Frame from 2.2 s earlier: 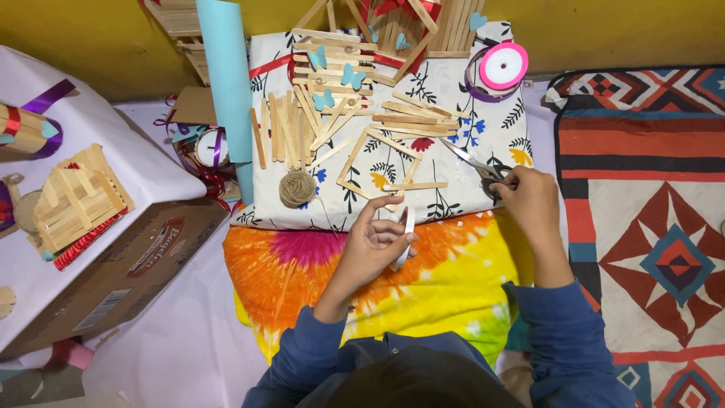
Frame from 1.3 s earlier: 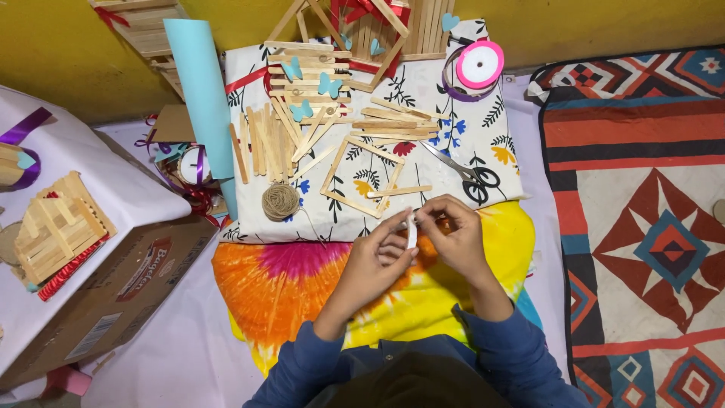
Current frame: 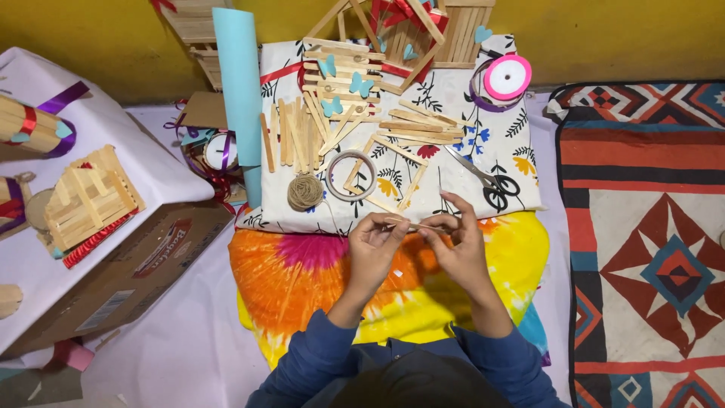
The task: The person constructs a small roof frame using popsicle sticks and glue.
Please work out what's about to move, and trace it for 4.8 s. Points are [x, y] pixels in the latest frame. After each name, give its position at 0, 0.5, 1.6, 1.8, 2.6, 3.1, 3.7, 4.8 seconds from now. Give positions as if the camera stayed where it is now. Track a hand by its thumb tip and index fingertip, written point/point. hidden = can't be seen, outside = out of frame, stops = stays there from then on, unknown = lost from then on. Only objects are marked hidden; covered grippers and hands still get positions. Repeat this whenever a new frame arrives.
wooden popsicle stick: [421, 227] [431, 214] [433, 206] [421, 205] [440, 179] [437, 152] [441, 170] [385, 174]
square popsicle stick frame: [386, 173] [386, 173] [386, 173] [386, 173] [386, 173] [388, 175] [412, 185] [413, 183]
left hand: [408, 224]/[401, 221] [387, 218]/[391, 214] [400, 222]/[400, 221] [390, 222]/[387, 221] [382, 206]/[373, 192] [356, 191]/[360, 182] [368, 200]/[367, 191] [398, 184]/[396, 184]
right hand: [423, 232]/[446, 191] [406, 229]/[407, 226] [402, 224]/[408, 226] [405, 222]/[428, 233] [455, 196]/[456, 192] [398, 189]/[421, 168] [453, 193]/[441, 187] [403, 191]/[401, 180]

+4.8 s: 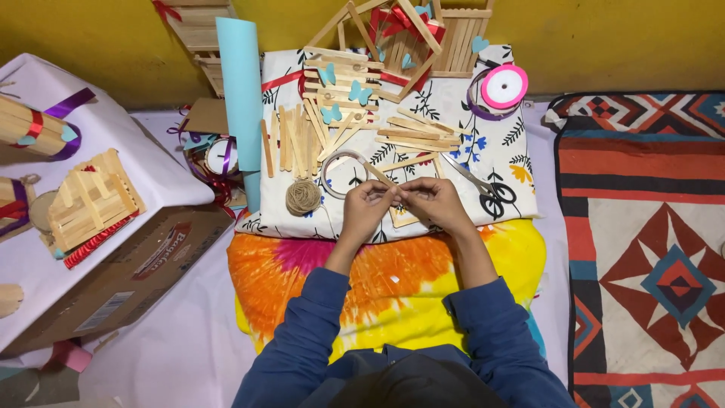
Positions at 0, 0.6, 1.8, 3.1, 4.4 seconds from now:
wooden popsicle stick: [384, 180] [374, 184] [378, 186] [371, 188] [373, 182]
right hand: [402, 197]/[400, 187] [403, 194]/[402, 184] [400, 198]/[401, 192] [401, 190]/[403, 190] [432, 183]/[433, 186]

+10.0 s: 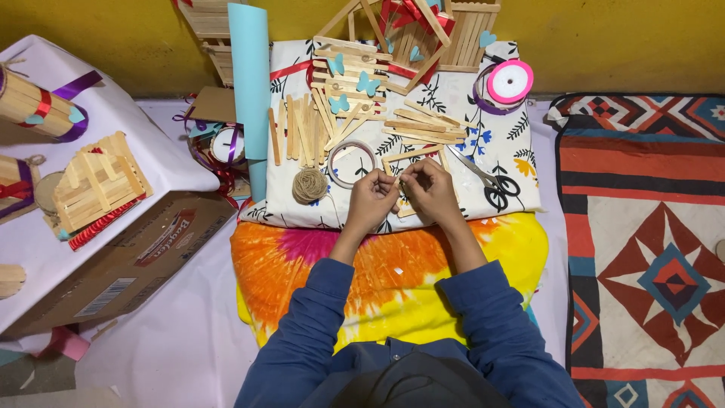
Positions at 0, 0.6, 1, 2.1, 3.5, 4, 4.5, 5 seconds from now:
wooden popsicle stick: hidden hidden [391, 196] [420, 198] [415, 205] stops
left hand: [396, 188]/[395, 182] [395, 189]/[395, 182] [394, 179]/[392, 176] [398, 209]/[394, 189] [394, 208]/[394, 202] stops
right hand: [402, 178]/[405, 177] [413, 172]/[412, 175] [477, 174]/[476, 150] [448, 199]/[448, 197] [442, 210]/[439, 203] stops

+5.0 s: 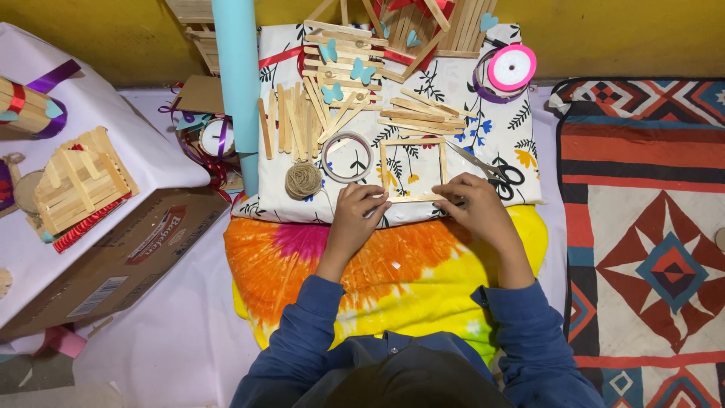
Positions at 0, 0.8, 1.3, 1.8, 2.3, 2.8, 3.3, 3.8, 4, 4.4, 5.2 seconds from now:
black-handled scissors: [491, 169] [491, 169] [491, 169] [490, 169] [479, 184] [432, 196] [423, 193] [423, 193] [422, 194] [428, 188] [490, 156]
roll of white tape: [346, 158] [346, 157] [373, 185] [372, 183] [376, 192] [377, 198] [380, 195] [381, 195] [380, 196] [383, 196] [340, 174]
left hand: [391, 204]/[390, 198] [359, 181]/[360, 173] [388, 207]/[384, 183] [384, 199]/[386, 190] [384, 198]/[379, 186] [382, 204]/[375, 177] [384, 207]/[381, 183] [385, 206]/[381, 182] [386, 206]/[384, 182] [387, 209]/[383, 190] [379, 188]/[378, 166]
right hand: [438, 206]/[436, 194] [428, 189]/[428, 186] [394, 197]/[394, 193] [497, 184]/[495, 172] [494, 206]/[498, 184] [463, 207]/[466, 185] [449, 203]/[454, 185] [446, 202]/[449, 180] [444, 201]/[447, 178] [455, 189]/[451, 173] [492, 184]/[501, 177]

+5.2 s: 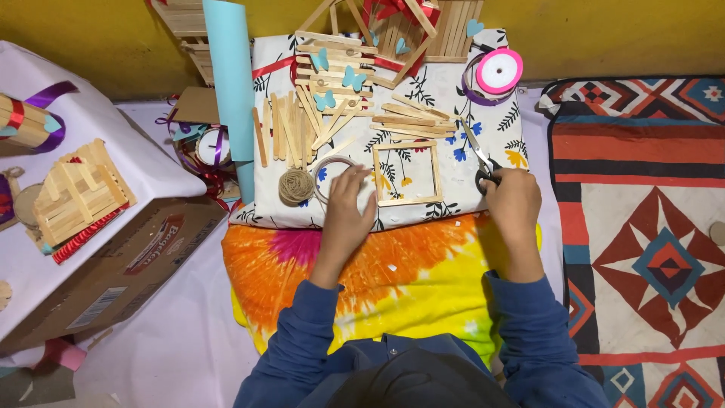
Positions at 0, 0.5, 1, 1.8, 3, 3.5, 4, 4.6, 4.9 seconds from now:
wooden popsicle stick: hidden hidden [404, 130] [403, 194] [431, 192] [432, 186] [429, 193] [401, 197] [405, 191]
left hand: [375, 193]/[372, 172] [422, 219]/[416, 181] [400, 218]/[398, 195] [373, 204]/[368, 188] [401, 222]/[402, 214] [401, 214]/[401, 209] [398, 213]/[397, 208] [370, 196]/[361, 182] [364, 199]/[364, 191]
right hand: [486, 186]/[495, 178] [419, 188]/[419, 183] [433, 142]/[433, 123] [442, 196]/[436, 173] [409, 220]/[409, 221] [402, 217]/[406, 216] [398, 209]/[406, 190] [399, 200]/[395, 194] [396, 198]/[393, 183]

